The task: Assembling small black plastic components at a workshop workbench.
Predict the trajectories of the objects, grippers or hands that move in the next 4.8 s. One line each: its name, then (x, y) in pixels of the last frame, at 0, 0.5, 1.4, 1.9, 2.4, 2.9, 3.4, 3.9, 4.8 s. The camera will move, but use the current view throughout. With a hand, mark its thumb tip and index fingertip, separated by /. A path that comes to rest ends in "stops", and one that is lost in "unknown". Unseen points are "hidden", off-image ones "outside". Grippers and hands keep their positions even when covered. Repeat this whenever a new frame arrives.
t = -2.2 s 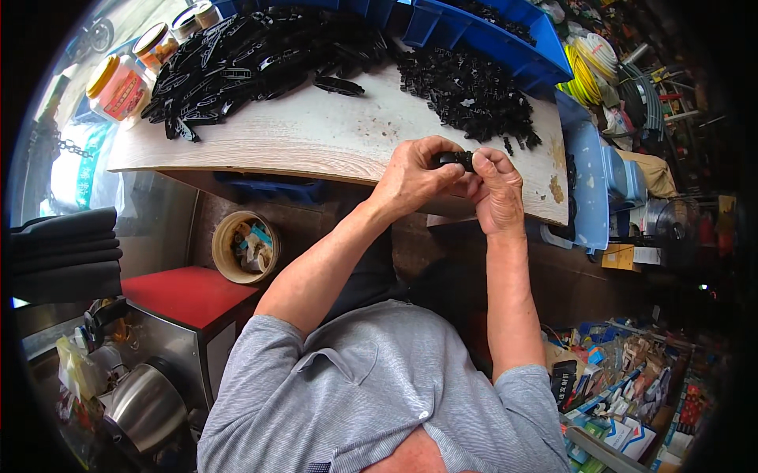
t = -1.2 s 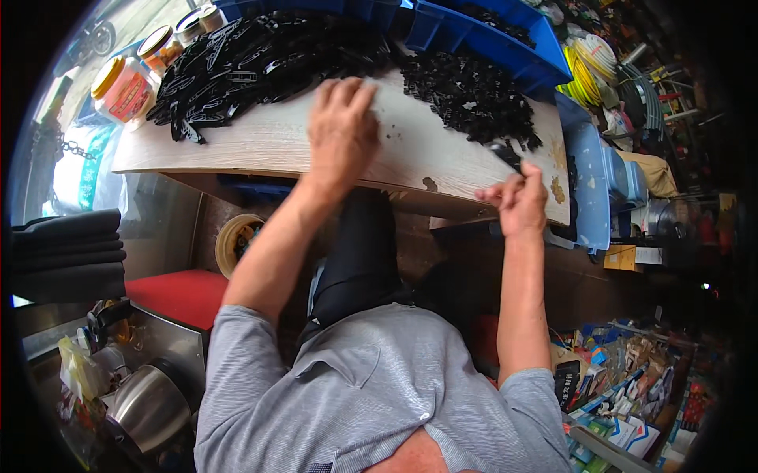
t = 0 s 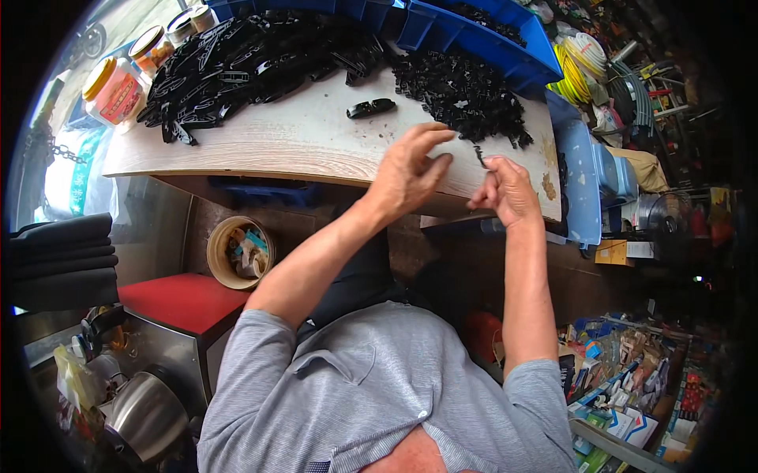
long black plastic shell: (371, 109) (371, 109) (388, 129) (441, 163) (450, 165) (449, 170) (549, 166) hidden hidden
small black plastic insert: (478, 154) (468, 155) (463, 157) (456, 161) hidden hidden hidden hidden hidden
left hand: (446, 155)/(452, 137) (459, 146)/(460, 150) (377, 141)/(379, 121) (453, 172)/(450, 159) (448, 158)/(445, 161) (443, 161)/(443, 166) (348, 75)/(357, 56) (359, 119)/(360, 101) (481, 161)/(486, 145)
right hand: (491, 157)/(487, 165) (484, 153)/(473, 153) (476, 159)/(474, 158) (468, 161)/(467, 155) (463, 158)/(462, 154) (456, 160)/(455, 178) (563, 166)/(545, 176) (522, 149)/(524, 151) (502, 159)/(495, 165)

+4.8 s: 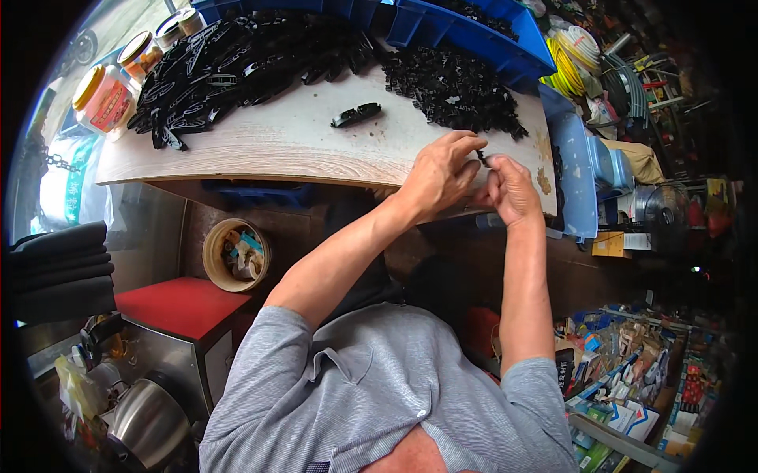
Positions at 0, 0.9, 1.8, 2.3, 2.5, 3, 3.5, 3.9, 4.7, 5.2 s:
long black plastic shell: (356, 115) (356, 115) (435, 155) (455, 163) (454, 164) (452, 168) (552, 167) hidden hidden hidden
small black plastic insert: (481, 157) (471, 161) (458, 153) hidden hidden hidden hidden hidden hidden hidden
small black plastic insert: hidden hidden hidden hidden hidden hidden hidden hidden (516, 142) (500, 155)
left hand: (475, 158)/(479, 142) (400, 126)/(384, 113) (435, 162)/(433, 149) (451, 156)/(448, 158) (447, 154)/(446, 159) (441, 160)/(439, 164) (267, 65)/(271, 54) (350, 122)/(362, 105) (373, 121)/(372, 104) (467, 151)/(460, 145)
right hand: (496, 155)/(489, 162) (486, 161)/(483, 161) (475, 156)/(472, 152) (466, 159)/(466, 151) (471, 157)/(467, 155) (465, 160)/(469, 181) (560, 166)/(545, 172) (527, 146)/(526, 151) (515, 130)/(517, 134) (503, 142)/(504, 145)

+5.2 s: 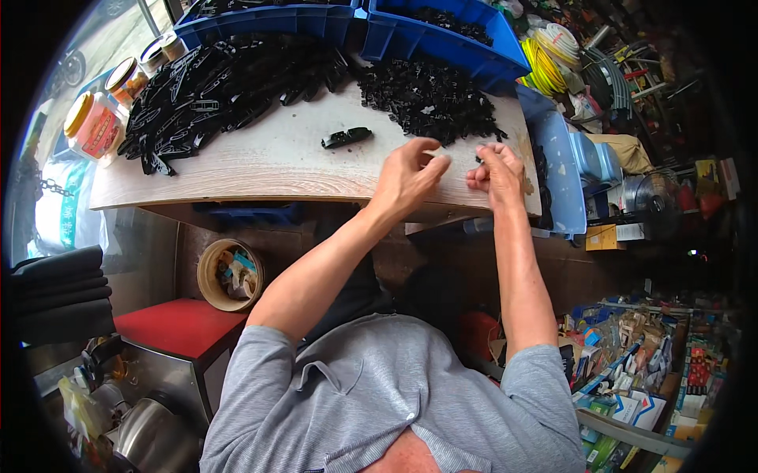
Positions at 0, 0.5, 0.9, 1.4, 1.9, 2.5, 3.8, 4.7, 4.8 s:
long black plastic shell: (347, 138) (347, 138) (347, 138) (347, 138) (351, 134) (427, 163) (433, 167) hidden hidden
small black plastic insert: (480, 158) (456, 148) (460, 147) (451, 146) (442, 162) (439, 159) hidden hidden hidden
left hand: (445, 158)/(438, 152) (453, 146)/(452, 148) (449, 149)/(448, 150) (441, 142)/(444, 142) (348, 139)/(340, 121) (431, 172)/(431, 162) (400, 157)/(395, 148) (287, 125)/(279, 110) (294, 126)/(287, 110)
right hand: (481, 146)/(484, 149) (456, 154)/(458, 149) (464, 151)/(465, 155) (462, 150)/(463, 145) (455, 153)/(454, 155) (451, 155)/(451, 151) (450, 158)/(453, 177) (461, 159)/(464, 159) (452, 162)/(455, 162)

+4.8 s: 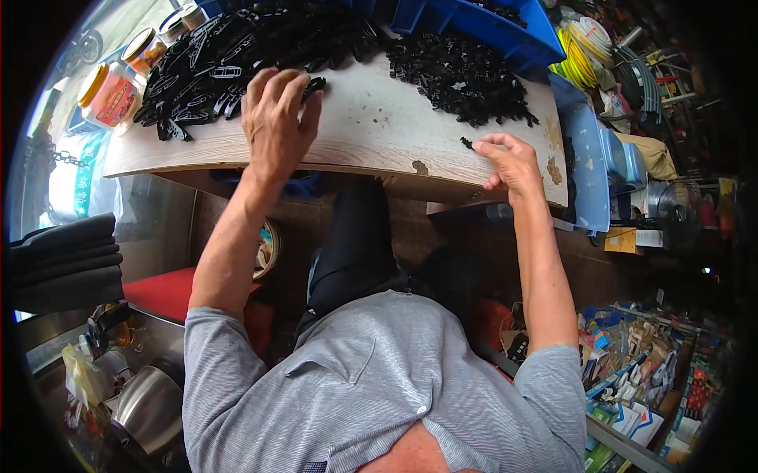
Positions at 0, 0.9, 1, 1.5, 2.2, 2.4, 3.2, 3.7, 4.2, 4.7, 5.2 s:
long black plastic shell: (310, 88) (302, 94) (302, 94) (315, 91) (426, 142) (426, 140) (444, 141) (440, 146) (440, 147) (435, 144) hidden
small black plastic insert: (468, 143) (467, 147) (462, 143) (454, 139) (441, 140) hidden hidden hidden hidden hidden hidden
left hand: (315, 95)/(308, 78) (461, 133)/(460, 143) (453, 131)/(455, 143) (306, 100)/(298, 87) (432, 152)/(434, 141) (435, 147)/(433, 142) (437, 127)/(432, 137) (430, 131)/(433, 139) (430, 137)/(430, 138) (421, 131)/(425, 132) (421, 148)/(422, 139)
right hand: (479, 142)/(482, 142) (471, 144)/(468, 146) (470, 147)/(466, 144) (468, 140)/(462, 136) (451, 142)/(451, 134) (448, 142)/(447, 136) (443, 138)/(440, 128) (446, 141)/(447, 133) (451, 140)/(448, 157) (454, 142)/(455, 167) (576, 164)/(562, 170)

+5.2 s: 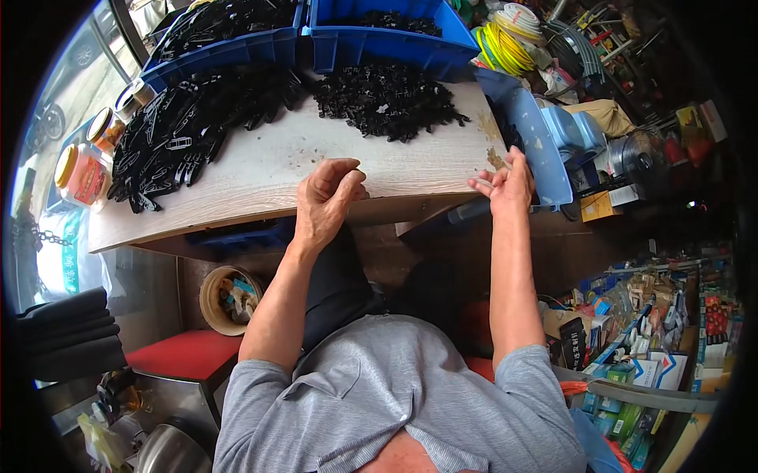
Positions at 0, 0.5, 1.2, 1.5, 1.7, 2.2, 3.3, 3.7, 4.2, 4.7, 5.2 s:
long black plastic shell: hidden hidden hidden hidden hidden hidden hidden hidden (210, 169) (336, 166) (336, 165)
small black plastic insert: hidden hidden hidden hidden hidden (460, 136) (357, 164) (349, 165) stops
left hand: (358, 174)/(358, 166) (285, 283)/(283, 282) (309, 361)/(308, 357) (314, 367)/(311, 365) (318, 369)/(312, 365) (321, 368)/(308, 361) (346, 156)/(353, 163) (242, 159)/(230, 153) (211, 182)/(202, 178) (333, 172)/(335, 159) (337, 167)/(340, 161)
right hand: (514, 146)/(504, 156) (476, 149)/(477, 156) (438, 128)/(446, 131) (441, 132)/(450, 132) (445, 132)/(453, 133) (458, 134)/(461, 139) (360, 161)/(359, 165) (359, 160)/(360, 161) (360, 156)/(362, 159) (361, 154)/(360, 153) (353, 156)/(355, 155)

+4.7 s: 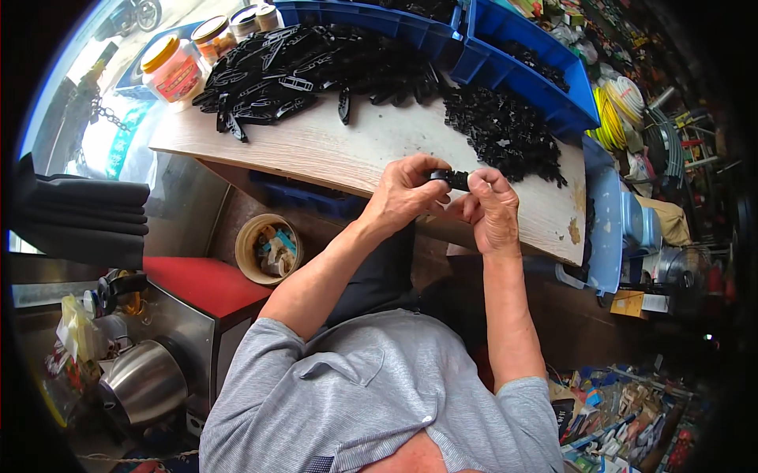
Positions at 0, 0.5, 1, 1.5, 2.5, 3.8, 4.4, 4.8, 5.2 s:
long black plastic shell: (448, 179) (448, 178) (453, 180) (483, 183) hidden hidden hidden hidden hidden
long black plastic shell: (345, 106) (345, 106) (345, 106) (364, 119) (400, 145) (391, 149) (400, 147) (419, 158) (459, 181)
small black plastic insert: hidden hidden hidden hidden hidden (496, 192) (488, 192) (486, 187) (482, 181)
left hand: (445, 183)/(448, 172) (451, 181)/(453, 176) (447, 169)/(444, 175) (370, 117)/(357, 112) (380, 164)/(393, 150) (490, 187)/(488, 187) (409, 156)/(392, 142) (402, 170)/(403, 152) (457, 188)/(455, 177)
right hand: (474, 179)/(472, 177) (468, 177)/(467, 176) (464, 173)/(462, 186) (505, 182)/(498, 203) (560, 180)/(562, 183) (497, 200)/(499, 193) (499, 194)/(499, 192) (499, 190)/(497, 189) (495, 186)/(492, 182)

